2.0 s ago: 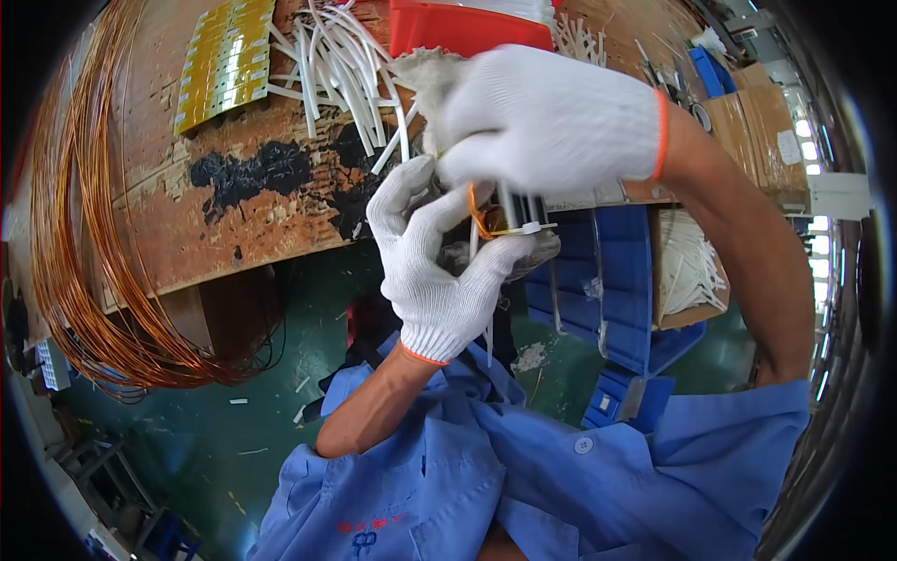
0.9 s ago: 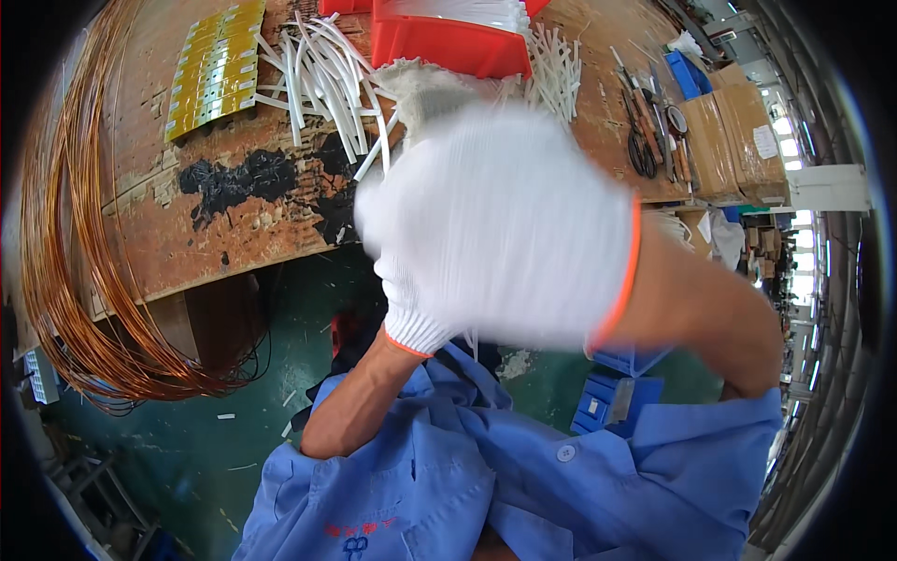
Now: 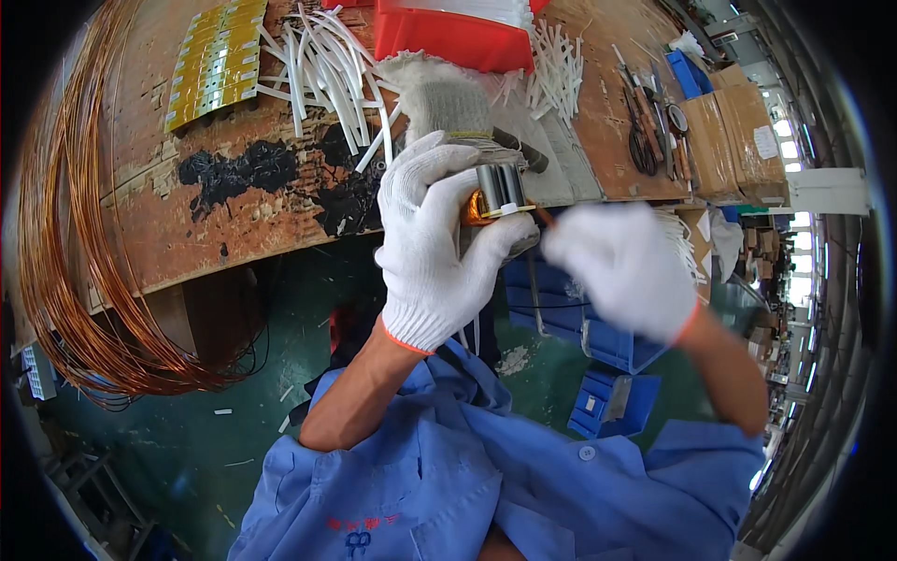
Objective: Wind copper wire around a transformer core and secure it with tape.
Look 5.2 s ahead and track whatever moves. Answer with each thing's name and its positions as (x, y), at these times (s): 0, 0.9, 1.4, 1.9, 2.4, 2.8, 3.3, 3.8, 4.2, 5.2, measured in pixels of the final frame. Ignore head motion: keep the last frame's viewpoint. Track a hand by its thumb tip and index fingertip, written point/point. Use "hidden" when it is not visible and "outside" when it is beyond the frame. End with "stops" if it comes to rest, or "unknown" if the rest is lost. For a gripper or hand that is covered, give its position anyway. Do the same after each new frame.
copper wire strand: (479, 210) (529, 234) (468, 209) (489, 224) (513, 241) (464, 198) (465, 203) (481, 209) (492, 213) (469, 200)
left hand: (522, 237)/(479, 175) (533, 238)/(500, 166) (511, 219)/(486, 167) (491, 231)/(474, 180) (524, 248)/(484, 178) (502, 221)/(450, 183) (496, 220)/(443, 169) (482, 224)/(443, 177) (505, 226)/(461, 184) (491, 242)/(445, 198)
right hand: (553, 270)/(560, 255) (538, 341)/(549, 331) (497, 141)/(513, 161) (431, 268)/(438, 232) (506, 362)/(511, 326) (520, 160)/(526, 183) (443, 156)/(451, 139) (416, 278)/(407, 233) (534, 271)/(540, 269) (430, 287)/(437, 264)

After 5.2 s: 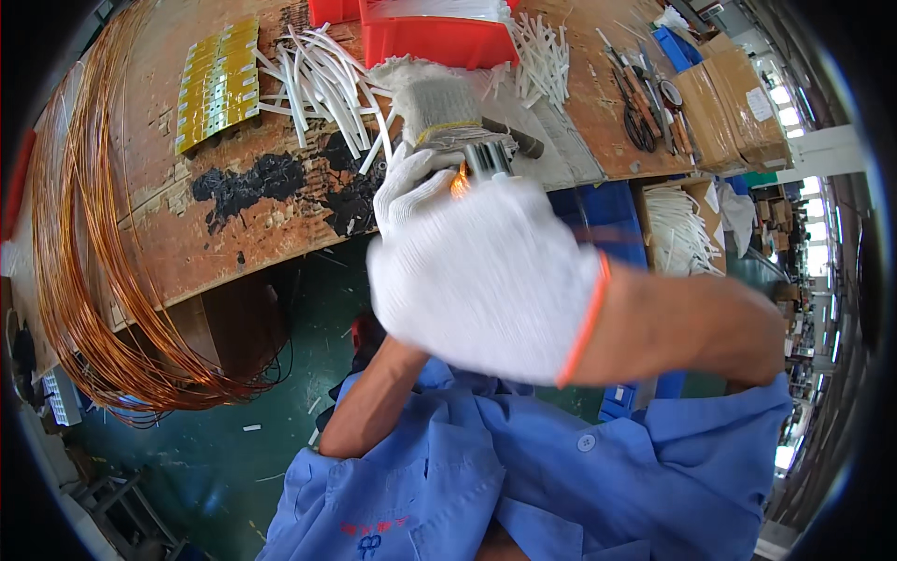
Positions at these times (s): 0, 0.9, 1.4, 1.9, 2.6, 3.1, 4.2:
copper wire strand: (460, 182) (478, 194) (487, 200) (471, 192) (464, 189) hidden (477, 205)
left hand: (492, 225)/(443, 188) (464, 237)/(432, 199) (500, 217)/(460, 161) (504, 207)/(445, 154) (510, 206)/(450, 158) (496, 220)/(448, 179) (517, 214)/(467, 154)
right hand: (432, 266)/(438, 244) (419, 253)/(408, 228) (548, 278)/(547, 262) (456, 127)/(486, 130) (470, 142)/(470, 132) (432, 242)/(431, 208) (551, 239)/(552, 236)

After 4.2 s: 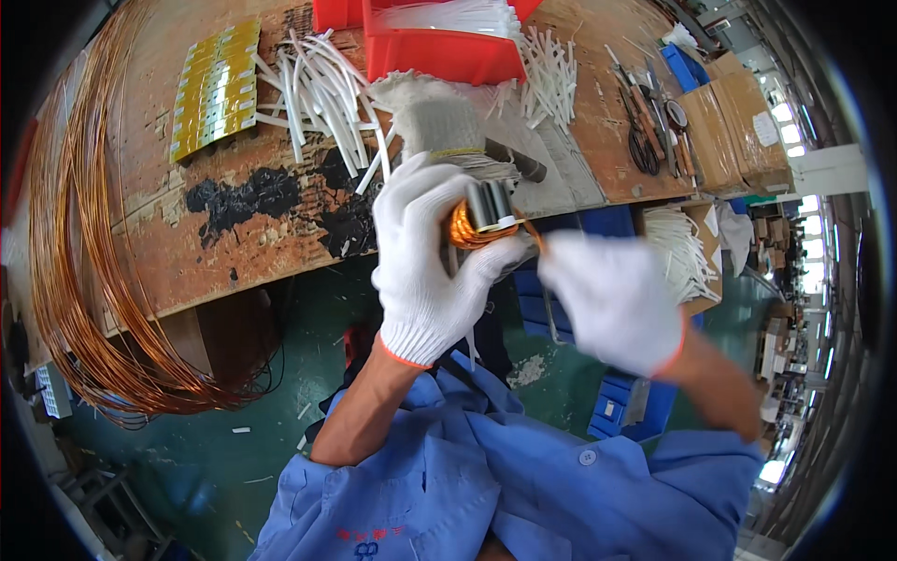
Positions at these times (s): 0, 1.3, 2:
copper wire strand: (476, 236) (533, 250) (592, 289)
white insulating sleeve: hidden (631, 354) (655, 379)
left hand: (517, 248)/(469, 186) (589, 355)/(603, 351) (613, 384)/(613, 379)
right hand: (550, 276)/(551, 272) (653, 305)/(644, 290) (597, 401)/(626, 379)

